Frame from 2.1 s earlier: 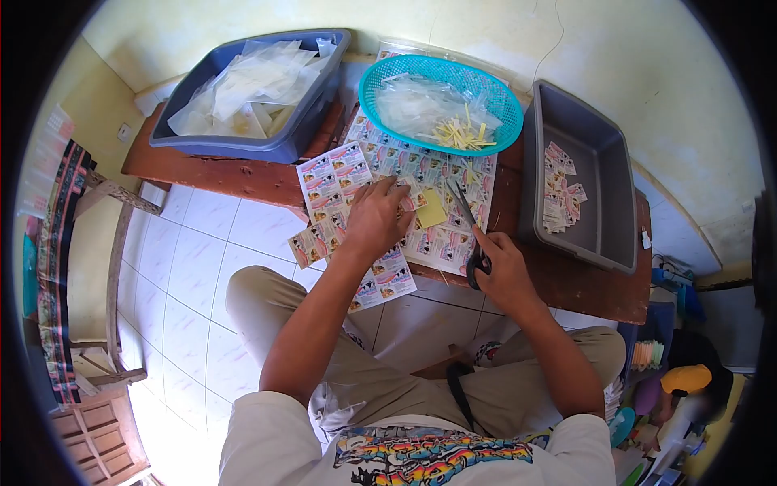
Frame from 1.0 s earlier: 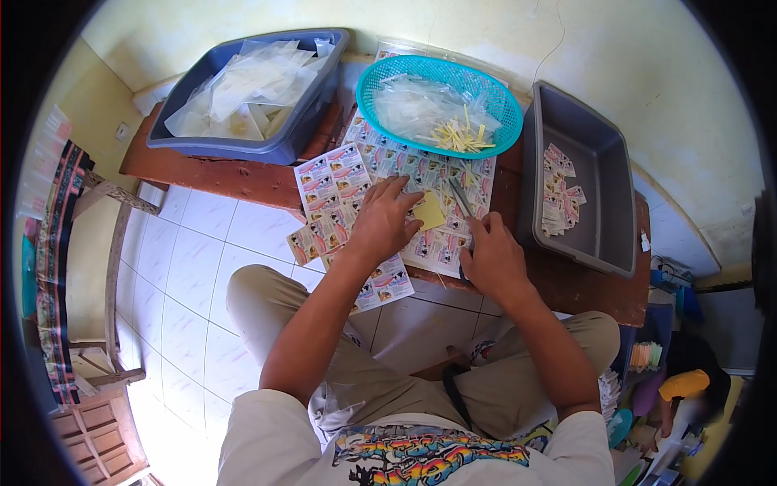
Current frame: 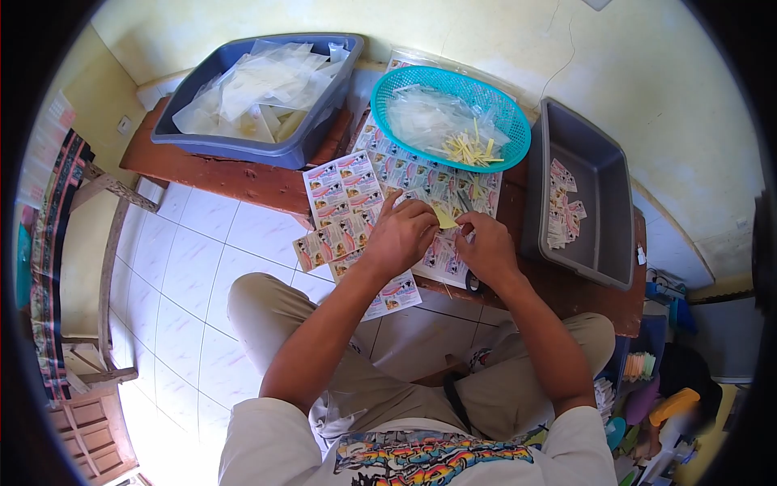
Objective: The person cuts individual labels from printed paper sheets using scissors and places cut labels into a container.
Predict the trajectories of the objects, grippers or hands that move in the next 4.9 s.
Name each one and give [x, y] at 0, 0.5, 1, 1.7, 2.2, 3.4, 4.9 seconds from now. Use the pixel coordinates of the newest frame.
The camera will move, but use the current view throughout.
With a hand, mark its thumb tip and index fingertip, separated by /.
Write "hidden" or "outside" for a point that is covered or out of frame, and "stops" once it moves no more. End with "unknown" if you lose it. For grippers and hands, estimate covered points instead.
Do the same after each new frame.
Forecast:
black-handled scissors: [466, 207] [466, 207] [466, 207] [466, 207] [466, 207] [466, 207] [477, 247]
small printed label stack with yellow backing: [443, 217] [451, 227] [452, 233] [457, 226] [464, 229] [460, 209] [449, 207]
left hand: [432, 231]/[432, 226] [439, 214]/[437, 210] [440, 226]/[440, 208] [442, 223]/[447, 207] [455, 220]/[467, 207] [450, 221]/[449, 201] [442, 221]/[445, 202]
right hand: [457, 238]/[462, 225] [465, 230]/[470, 222] [467, 230]/[464, 223] [472, 230]/[471, 211] [478, 232]/[476, 220] [470, 225]/[475, 209] [478, 285]/[491, 239]

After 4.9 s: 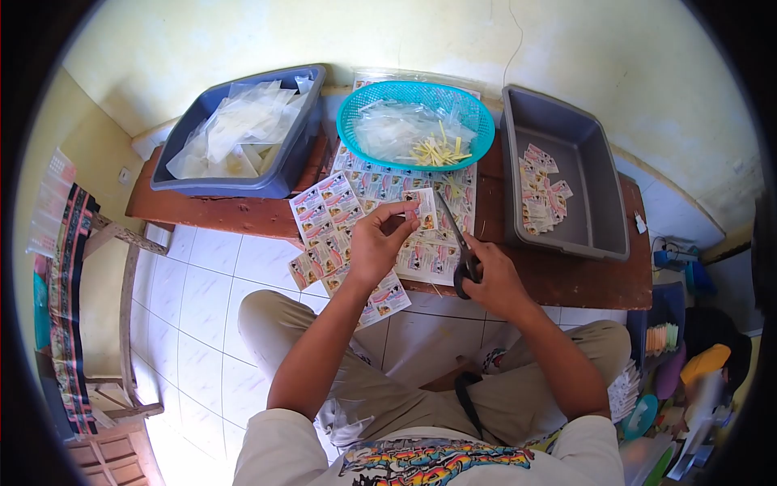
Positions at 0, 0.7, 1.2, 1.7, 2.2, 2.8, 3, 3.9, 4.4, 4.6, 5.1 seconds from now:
black-handled scissors: [460, 244] [445, 254] [443, 254] [445, 255] [445, 254] [444, 253] stops
right hand: [463, 280]/[468, 233] [437, 297]/[444, 232] [434, 294]/[441, 230] stops

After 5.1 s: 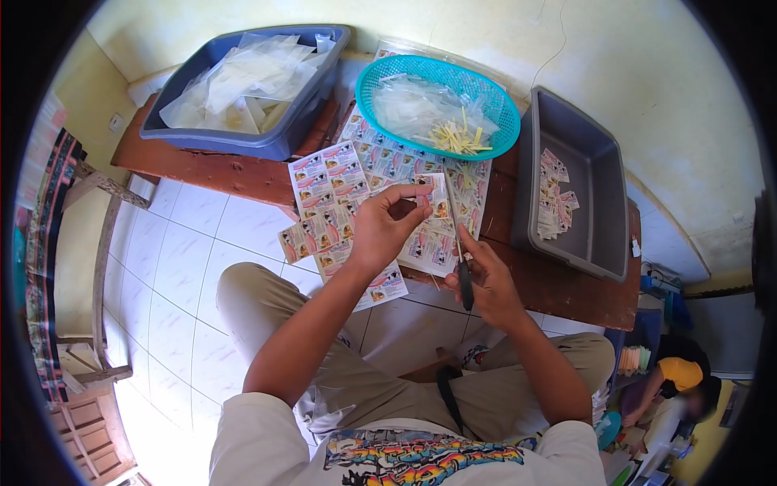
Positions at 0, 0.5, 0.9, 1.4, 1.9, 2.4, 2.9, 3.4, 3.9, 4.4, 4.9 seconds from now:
black-handled scissors: [459, 243] [465, 237] [463, 241] [466, 259] [466, 259] [466, 259] [466, 259] [466, 259] [470, 249] [470, 243] [473, 243]
small printed label stack with yellow backing: [432, 196] [432, 199] [433, 201] [450, 216] [443, 211] [430, 204] [430, 192] [435, 192] [431, 195] [442, 195] [432, 185]
left hand: [429, 210]/[428, 190] [425, 210]/[427, 191] [425, 209]/[429, 192] [433, 224]/[448, 212] [429, 213]/[429, 189] [422, 201]/[416, 170] [426, 204]/[417, 164] [425, 212]/[428, 192] [423, 214]/[424, 195] [432, 214]/[432, 195] [426, 201]/[424, 184]
right hand: [446, 278]/[459, 224] [460, 279]/[460, 234] [459, 280]/[459, 237] [470, 227]/[470, 198] [465, 214]/[460, 196] [452, 216]/[449, 212] [447, 208]/[449, 201] [454, 207]/[452, 202] [464, 261]/[470, 232] [464, 279]/[470, 236] [468, 289]/[479, 239]

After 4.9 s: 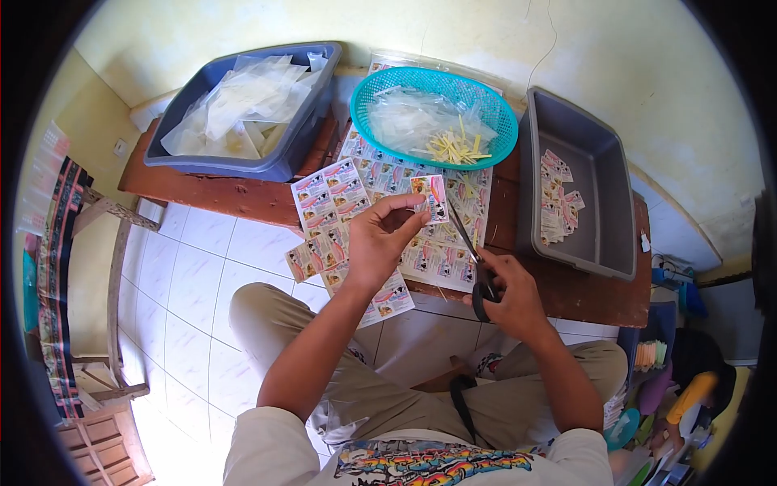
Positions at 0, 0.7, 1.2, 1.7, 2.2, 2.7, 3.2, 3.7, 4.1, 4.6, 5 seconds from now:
right hand: [474, 300]/[482, 249] [457, 303]/[466, 240] [454, 299]/[462, 237] stops

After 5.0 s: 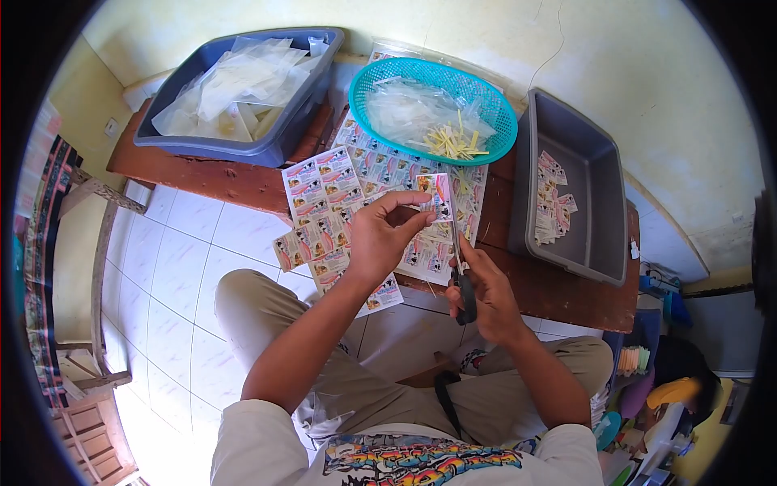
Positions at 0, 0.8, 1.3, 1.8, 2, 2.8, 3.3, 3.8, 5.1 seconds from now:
black-handled scissors: [458, 255] [459, 253] [461, 248] [462, 248] [462, 247] [462, 247] [466, 242] [468, 243] [464, 267]
small printed label stack with yellow backing: [435, 197] [437, 201] [439, 204] [442, 206] [443, 206] [442, 206] [444, 209] [439, 210] [443, 216]
right hand: [443, 292]/[456, 234] [445, 288]/[458, 231] [446, 285]/[459, 229] [447, 283]/[461, 229] [447, 283]/[461, 229] [446, 283]/[462, 230] [451, 274]/[469, 227] [464, 284]/[467, 239] [453, 224]/[454, 204]

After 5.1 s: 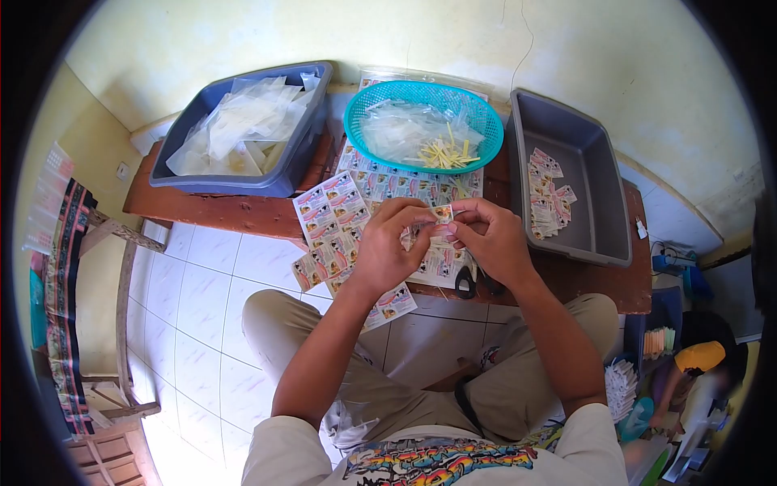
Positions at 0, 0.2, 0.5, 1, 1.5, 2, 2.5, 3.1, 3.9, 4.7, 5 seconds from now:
black-handled scissors: [467, 265] [467, 265] [467, 265] [465, 248] [469, 245] [470, 247] [469, 247] [457, 251] stops
small printed label stack with yellow backing: [439, 221] [435, 221] [431, 224] [426, 222] [430, 223] [427, 221] [423, 207] [427, 212] stops
left hand: [427, 230]/[431, 218] [431, 237]/[432, 208] [426, 240]/[429, 211] [426, 239]/[423, 208] [430, 238]/[426, 210] [427, 237]/[424, 209] [425, 225]/[423, 199] [427, 229]/[424, 205] stops
right hand: [451, 228]/[449, 210] [447, 222]/[447, 204] [445, 226]/[442, 206] [457, 261]/[461, 230] [472, 282]/[470, 244] [481, 280]/[477, 239] [463, 286]/[467, 232] [455, 290]/[455, 231] stops

